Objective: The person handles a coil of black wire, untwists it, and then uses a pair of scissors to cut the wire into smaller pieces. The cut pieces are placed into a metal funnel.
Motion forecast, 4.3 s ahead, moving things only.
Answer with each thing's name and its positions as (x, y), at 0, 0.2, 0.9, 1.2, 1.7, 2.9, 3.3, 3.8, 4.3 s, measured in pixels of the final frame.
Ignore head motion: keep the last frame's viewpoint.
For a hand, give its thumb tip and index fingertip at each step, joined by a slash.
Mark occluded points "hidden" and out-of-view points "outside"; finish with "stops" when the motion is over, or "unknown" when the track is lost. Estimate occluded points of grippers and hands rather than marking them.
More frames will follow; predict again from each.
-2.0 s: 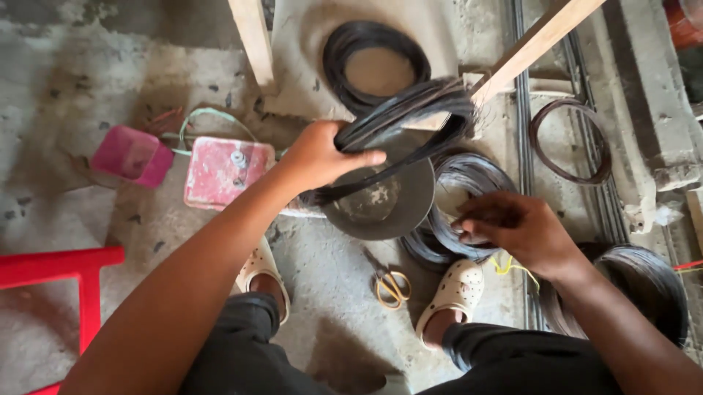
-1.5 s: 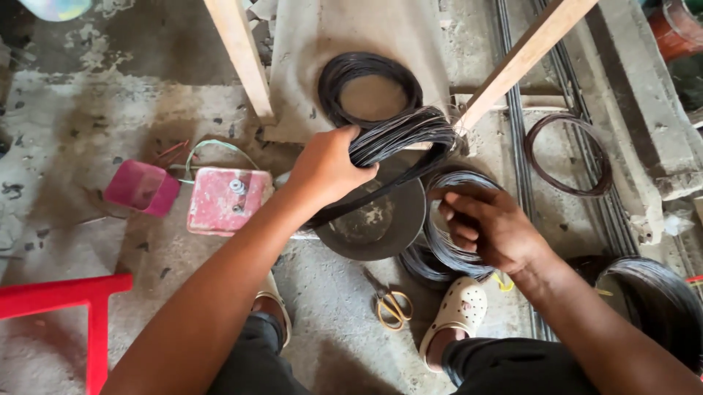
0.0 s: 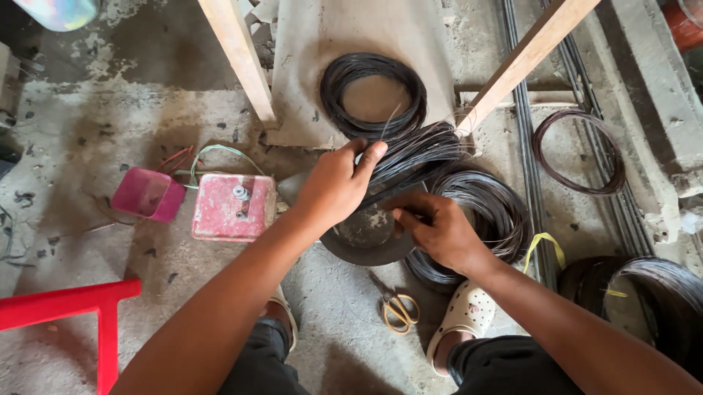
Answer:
left hand: (383, 145)/(373, 157) (393, 165)/(375, 144) (395, 181)/(387, 136) (395, 181)/(392, 136) (392, 184)/(392, 154) (379, 178)/(390, 157) (376, 177)/(384, 160) (371, 182)/(390, 150) (368, 181)/(383, 138)
right hand: (396, 212)/(384, 207) (396, 223)/(388, 214) (421, 219)/(419, 205) (426, 230)/(422, 213) (454, 186)/(448, 176) (410, 122)/(405, 100) (408, 195)/(413, 173) (388, 181)/(386, 183) (385, 184)/(384, 183)

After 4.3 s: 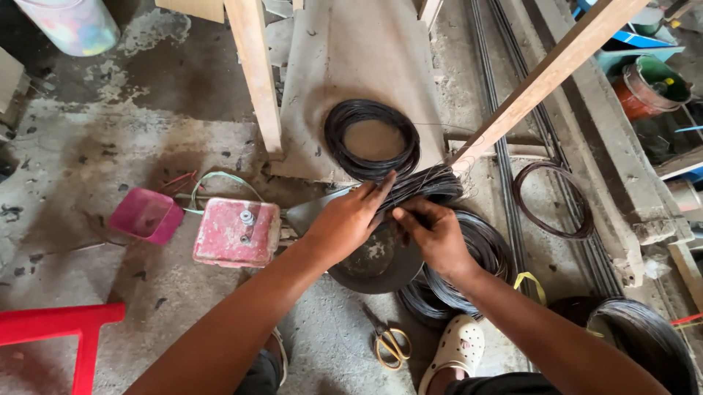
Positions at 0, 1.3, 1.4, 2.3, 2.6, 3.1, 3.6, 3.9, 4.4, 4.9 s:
coil of black wire: (409, 193) (406, 191) (405, 193) (404, 210) (405, 211) (407, 206) (398, 207) (397, 207) (390, 204) (389, 203)
left hand: (379, 212)/(396, 174) (390, 205)/(382, 183) (392, 206)/(384, 183) (396, 227)/(388, 211) (394, 231)/(386, 205) (391, 223)/(398, 197) (386, 211)/(382, 192) (384, 212)/(380, 189) (375, 202)/(371, 179) (380, 205)/(374, 183)
right hand: (395, 215)/(394, 214) (387, 207)/(395, 220) (389, 212)/(396, 216) (416, 168)/(416, 161) (390, 192)/(387, 187) (422, 155)/(428, 150) (398, 234)/(406, 211) (399, 232)/(398, 228) (450, 281)/(436, 275) (525, 285)/(516, 279)

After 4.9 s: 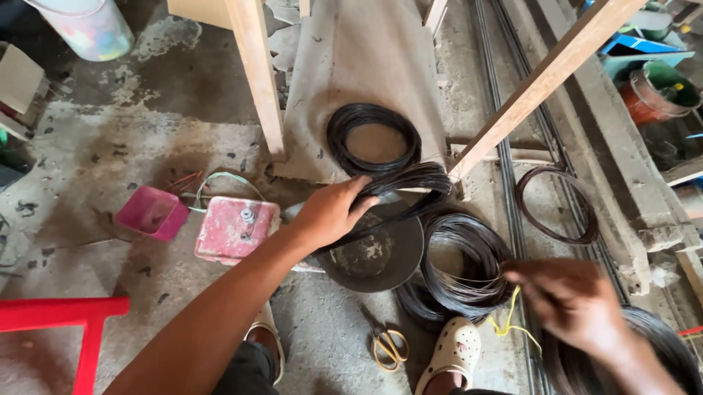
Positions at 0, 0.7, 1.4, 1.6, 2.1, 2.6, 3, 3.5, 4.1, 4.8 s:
coil of black wire: (384, 201) (386, 202) (393, 204) (393, 209) (403, 200) (402, 197) (398, 204) (395, 208) (400, 205) (399, 203)
left hand: (375, 202)/(371, 181) (378, 204)/(376, 183) (390, 220)/(385, 198) (408, 224)/(390, 196) (401, 191)/(390, 192) (397, 190)/(399, 148) (398, 211)/(387, 165) (403, 199)/(390, 190) (391, 192)/(382, 196) (390, 186)/(389, 182)
right hand: (516, 281)/(507, 275) (503, 257)/(491, 232) (441, 206)/(437, 206) (426, 194)/(425, 190) (422, 228)/(423, 213) (401, 245)/(399, 234) (401, 241)/(399, 224) (382, 226)/(397, 195) (373, 222)/(374, 209) (394, 224)/(389, 223)

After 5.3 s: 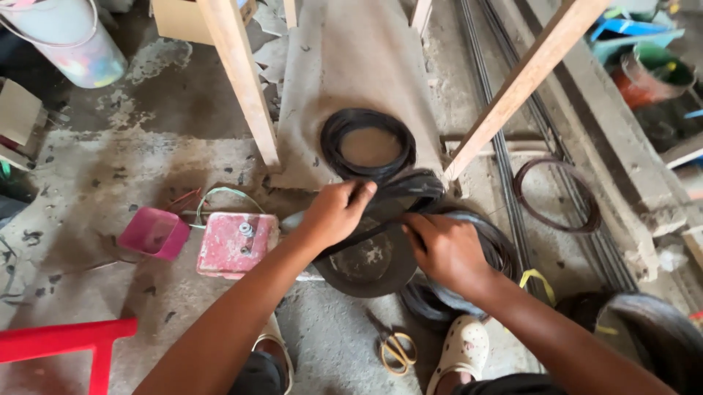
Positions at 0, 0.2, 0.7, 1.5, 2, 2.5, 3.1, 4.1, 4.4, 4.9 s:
yellow-handled scissors: (391, 342) (391, 342) (391, 342) (391, 342) (391, 342) (388, 341) (389, 344) (429, 325) (431, 282) (424, 286)
left hand: (372, 185)/(368, 196) (377, 187)/(373, 201) (374, 185)/(372, 194) (375, 182)/(377, 183) (370, 184)/(373, 200) (364, 184)/(372, 182) (365, 186)/(360, 204) (365, 185)/(357, 205) (367, 183)/(360, 204) (389, 197)/(365, 224)
right hand: (404, 231)/(405, 218) (411, 223)/(409, 213) (413, 224)/(409, 212) (394, 276)/(388, 261) (415, 347)/(417, 340) (392, 348)/(399, 340) (392, 355)/(395, 344) (430, 335)/(421, 327) (421, 313)/(431, 292) (415, 311)/(429, 296)

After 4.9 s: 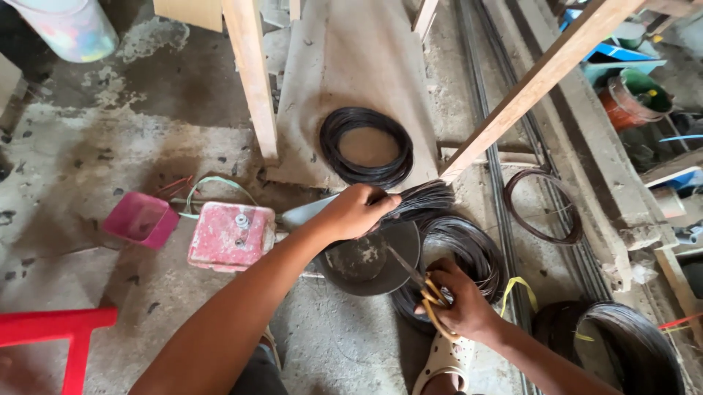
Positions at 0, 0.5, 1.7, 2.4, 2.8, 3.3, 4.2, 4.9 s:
coil of black wire: (389, 211) (387, 209) (391, 208) (397, 223) (385, 228) (376, 225) (373, 225) (373, 233)
yellow-handled scissors: (425, 287) (426, 290) (435, 282) (464, 267) (452, 277) (431, 266) (424, 262) (426, 260)
left hand: (399, 198)/(373, 223) (392, 190)/(372, 211) (390, 179)/(377, 199) (386, 192)/(409, 200) (382, 193)/(399, 207) (372, 191)/(388, 204) (371, 191)/(376, 213) (372, 192)/(375, 221)
right hand: (414, 312)/(428, 298) (410, 312)/(424, 298) (416, 296)/(426, 286) (444, 270)/(439, 276) (432, 276)/(429, 287) (415, 270)/(409, 278) (411, 268)/(404, 276) (411, 262)/(413, 280)

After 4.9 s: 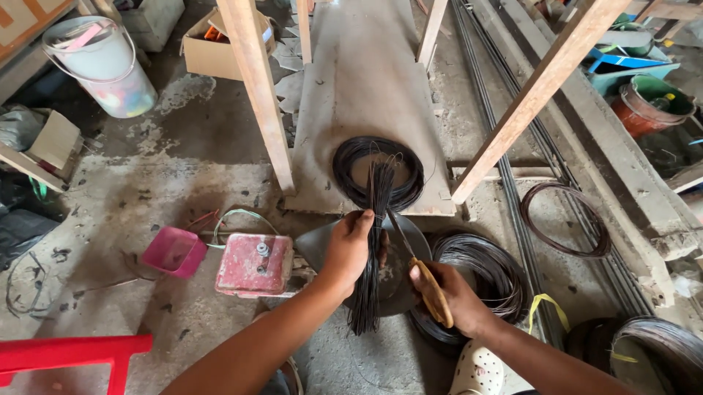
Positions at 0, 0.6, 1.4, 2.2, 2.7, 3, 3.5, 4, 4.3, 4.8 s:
coil of black wire: (373, 247) (376, 247) (384, 245) stops
yellow-handled scissors: (418, 268) (423, 265) (429, 255) (434, 252) (433, 253) (444, 273) (432, 263) (443, 255) (434, 256) (431, 258)
left hand: (370, 209)/(375, 236) (378, 220)/(360, 193) (387, 212)/(379, 201) unknown
right hand: (411, 273)/(416, 292) (425, 270)/(410, 275) (427, 250)/(417, 272) (434, 249)/(422, 265) (433, 252)/(426, 272) (436, 260)/(424, 267) (434, 264)/(420, 277) (463, 237)/(445, 280) (450, 249)/(431, 280) (424, 273)/(433, 261)

